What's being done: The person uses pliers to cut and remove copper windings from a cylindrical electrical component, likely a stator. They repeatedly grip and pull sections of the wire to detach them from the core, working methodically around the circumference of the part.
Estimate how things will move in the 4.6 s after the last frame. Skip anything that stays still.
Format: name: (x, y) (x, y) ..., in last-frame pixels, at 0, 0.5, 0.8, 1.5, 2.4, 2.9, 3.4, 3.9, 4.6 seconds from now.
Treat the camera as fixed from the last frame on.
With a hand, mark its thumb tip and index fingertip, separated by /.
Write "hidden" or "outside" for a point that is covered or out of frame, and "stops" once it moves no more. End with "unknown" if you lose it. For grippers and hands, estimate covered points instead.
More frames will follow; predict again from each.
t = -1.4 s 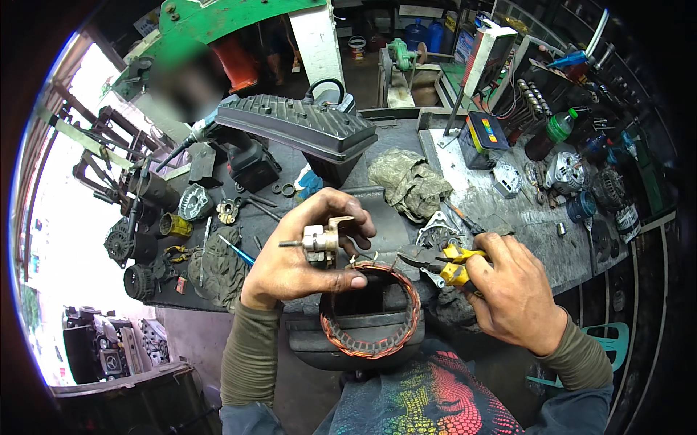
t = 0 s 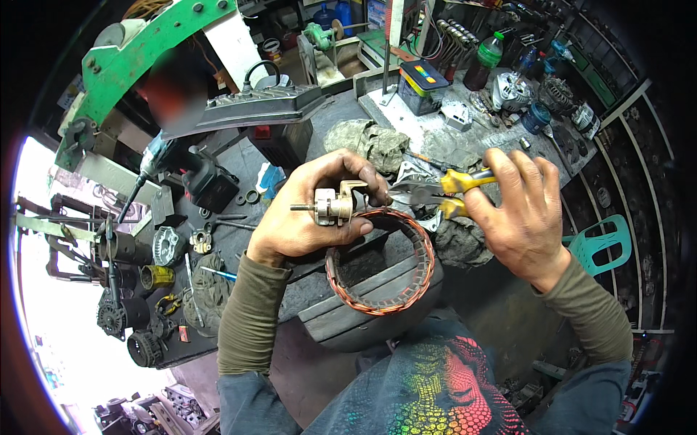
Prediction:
yellow-handled cutting pliers: (444, 195) (437, 211) (432, 213) (433, 207) (438, 203) (445, 238) (452, 233) (465, 181) hidden
metal rectifier assembly with threaded stud: (335, 206) (331, 209) (332, 212) (331, 212) (325, 205) (294, 230) (269, 254) (304, 249) (352, 202)
left hand: (374, 235)/(369, 185) (372, 237)/(362, 184) (368, 238)/(370, 185) (366, 237)/(375, 195) (371, 246)/(367, 171) (341, 244)/(326, 198) (320, 236)/(294, 222) (340, 243)/(326, 231) (364, 216)/(337, 209)
right hand: (471, 203)/(479, 195) (468, 242)/(468, 215) (470, 240)/(469, 212) (482, 216)/(475, 201) (481, 205)/(484, 190) (484, 255)/(478, 224) (472, 248)/(471, 223) (471, 190)/(478, 177) (370, 207)/(353, 190)

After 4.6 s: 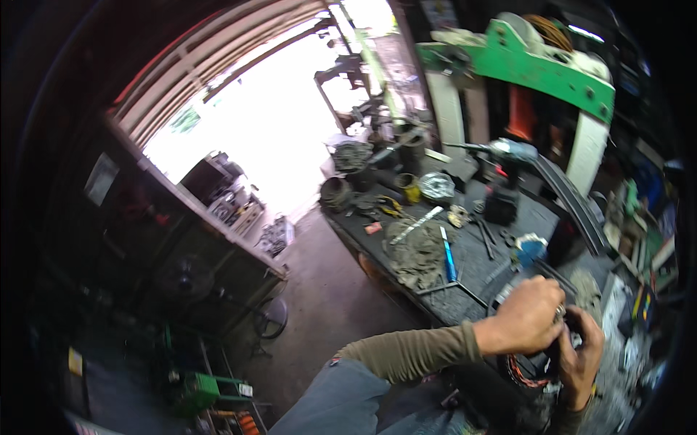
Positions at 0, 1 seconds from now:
metal rectifier assembly with threaded stud: (560, 312) (495, 291)
left hand: (555, 325)/(552, 306) (507, 237)/(529, 261)
right hand: (563, 324)/(567, 308) (561, 365)/(575, 350)

